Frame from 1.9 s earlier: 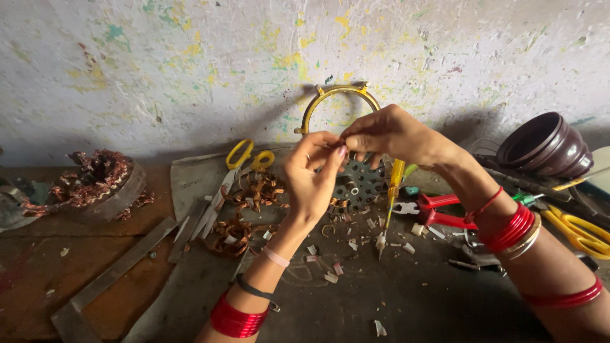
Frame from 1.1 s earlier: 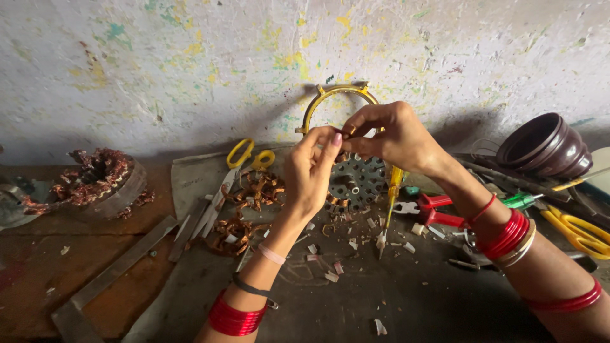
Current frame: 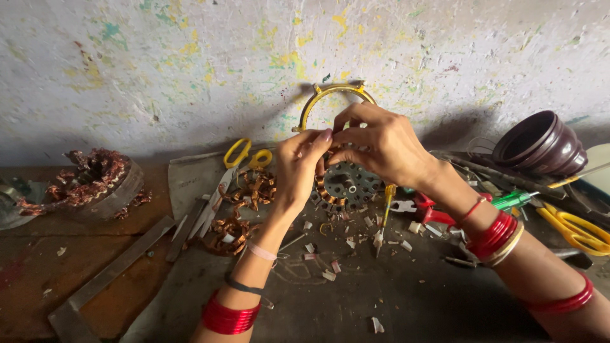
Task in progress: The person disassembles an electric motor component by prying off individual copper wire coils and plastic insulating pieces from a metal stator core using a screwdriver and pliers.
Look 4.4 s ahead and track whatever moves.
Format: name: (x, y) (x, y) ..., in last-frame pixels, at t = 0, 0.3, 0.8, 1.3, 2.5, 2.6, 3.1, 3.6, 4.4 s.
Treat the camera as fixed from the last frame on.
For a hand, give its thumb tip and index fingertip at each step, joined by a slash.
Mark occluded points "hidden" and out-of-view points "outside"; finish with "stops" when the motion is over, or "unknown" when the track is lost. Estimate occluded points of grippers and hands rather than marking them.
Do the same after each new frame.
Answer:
small copper wire coil: (334, 143) (335, 143) (338, 133) (346, 140) (350, 144) (349, 143) (345, 137) stops
left hand: (327, 135)/(334, 144) (330, 136)/(333, 140) (337, 141)/(335, 119) (346, 149)/(347, 155) (348, 152)/(344, 151) (348, 148)/(343, 147) (336, 142)/(345, 139) (353, 148)/(328, 103) (346, 149)/(336, 120)
right hand: (336, 163)/(331, 145) (341, 155)/(337, 138) (348, 141)/(338, 140) (354, 128)/(350, 154) (351, 131)/(348, 151) (351, 131)/(347, 146) (347, 154)/(335, 130) (344, 150)/(327, 127) (345, 147)/(332, 132)

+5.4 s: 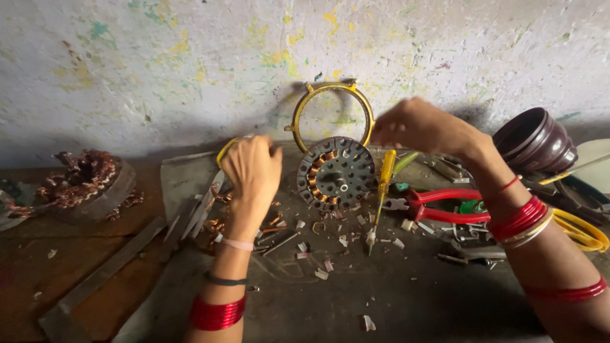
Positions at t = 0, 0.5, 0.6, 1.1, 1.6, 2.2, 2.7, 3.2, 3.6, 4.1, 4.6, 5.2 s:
yellow-handled screwdriver: (383, 188) (384, 187) (383, 187) (399, 181) (389, 162) (415, 75) (414, 78) (409, 90) (409, 84) (406, 91) stops
left hand: (277, 150)/(268, 151) (264, 171)/(254, 166) (267, 166)/(256, 160) (334, 155)/(330, 136) (331, 158)/(329, 137) (326, 158)/(326, 139) stops
right hand: (376, 137)/(369, 138) (405, 172)/(380, 161) (401, 174)/(375, 163) (410, 169)/(396, 160) (395, 164)/(375, 147) (395, 100)/(386, 100) (400, 93)/(394, 89) (389, 112)/(380, 108) (397, 105)/(388, 101) (386, 117)/(378, 107) stops

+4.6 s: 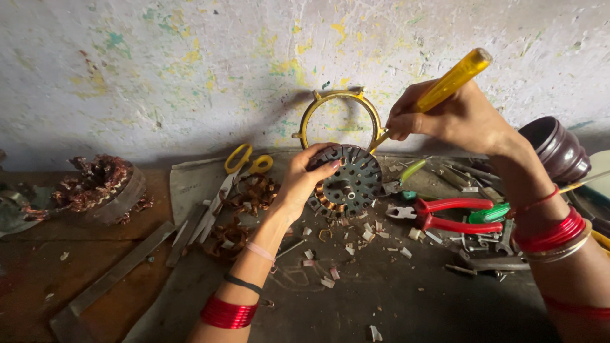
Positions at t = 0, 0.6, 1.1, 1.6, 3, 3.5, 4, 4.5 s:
yellow-handled screwdriver: (421, 105) (421, 106) (420, 106) (423, 107) (420, 109) (415, 116) (412, 121) (421, 115)
left hand: (338, 167)/(338, 150) (335, 168)/(335, 149) (337, 167)/(338, 151) (337, 167)/(337, 151) (338, 168)/(338, 152) (337, 167)/(339, 151) (336, 165)/(339, 154) (329, 156)/(336, 159)
right hand: (400, 124)/(393, 116) (401, 127)/(393, 118) (401, 126)/(393, 115) (400, 127)/(392, 118) (399, 129)/(392, 118) (392, 137)/(385, 126) (389, 142)/(381, 129) (397, 138)/(388, 129)

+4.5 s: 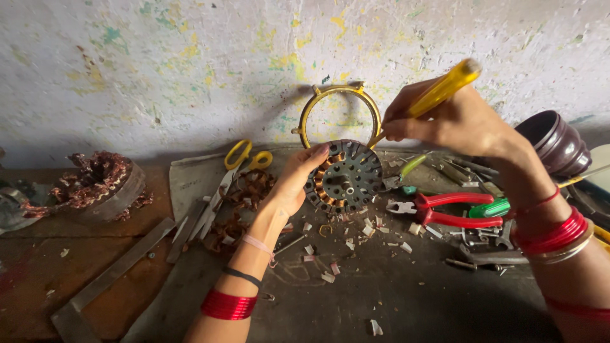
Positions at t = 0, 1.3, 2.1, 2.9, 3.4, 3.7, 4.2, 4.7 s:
yellow-handled screwdriver: (418, 108) (422, 113) (418, 84) (404, 72) (377, 99) (418, 84) (409, 104) (407, 132)
left hand: (327, 150)/(334, 154) (335, 156)/(340, 148) (336, 159)/(337, 152) (339, 163)/(337, 155) (342, 159)/(342, 152) (340, 160)/(340, 155) (339, 154)/(338, 157) (334, 154)/(336, 154)
right hand: (395, 131)/(386, 122) (398, 129)/(388, 121) (399, 87)/(394, 89) (378, 80)/(378, 89) (364, 113)/(366, 116) (395, 96)/(388, 101) (382, 124)/(373, 119) (391, 156)/(373, 152)

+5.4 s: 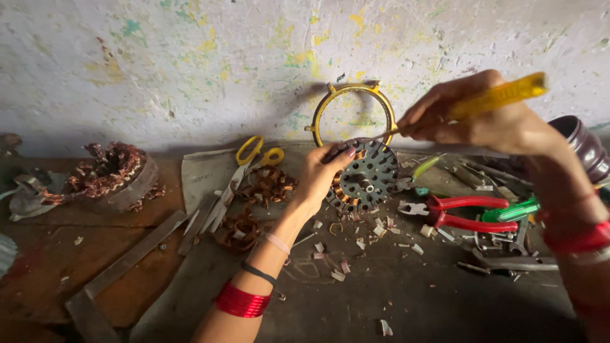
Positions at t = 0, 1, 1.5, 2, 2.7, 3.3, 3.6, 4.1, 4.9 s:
yellow-handled screwdriver: (448, 114) (432, 208) (446, 199) (426, 216) (415, 214) (453, 174) (437, 205) (453, 194) (430, 200)
right hand: (421, 128)/(413, 126) (393, 187)/(396, 180) (399, 179)/(407, 176) (387, 185)/(389, 179) (390, 188)/(387, 180) (398, 167)/(399, 164) (392, 183)/(398, 180) (413, 160)/(412, 159) (387, 174)/(393, 171)

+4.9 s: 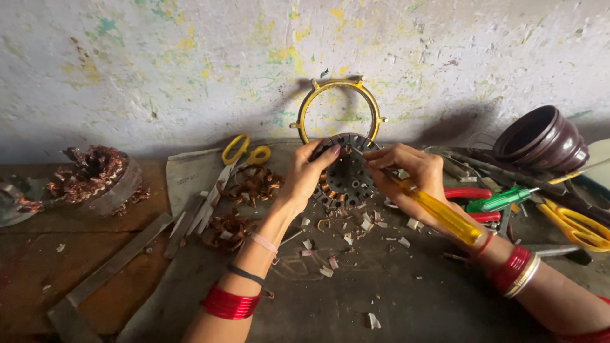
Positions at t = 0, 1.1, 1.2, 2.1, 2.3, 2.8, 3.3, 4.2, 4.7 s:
yellow-handled screwdriver: (415, 193) (418, 198) (415, 202) (395, 221) (400, 223) (425, 191) (412, 201) (425, 182) (417, 185)
right hand: (372, 170)/(377, 166) (375, 174)/(379, 172) (374, 180)/(378, 175) (373, 197)/(364, 188) (372, 194)/(366, 186) (377, 168)/(381, 166) (374, 177)/(374, 172) (379, 164)/(382, 158) (377, 169)/(384, 164)

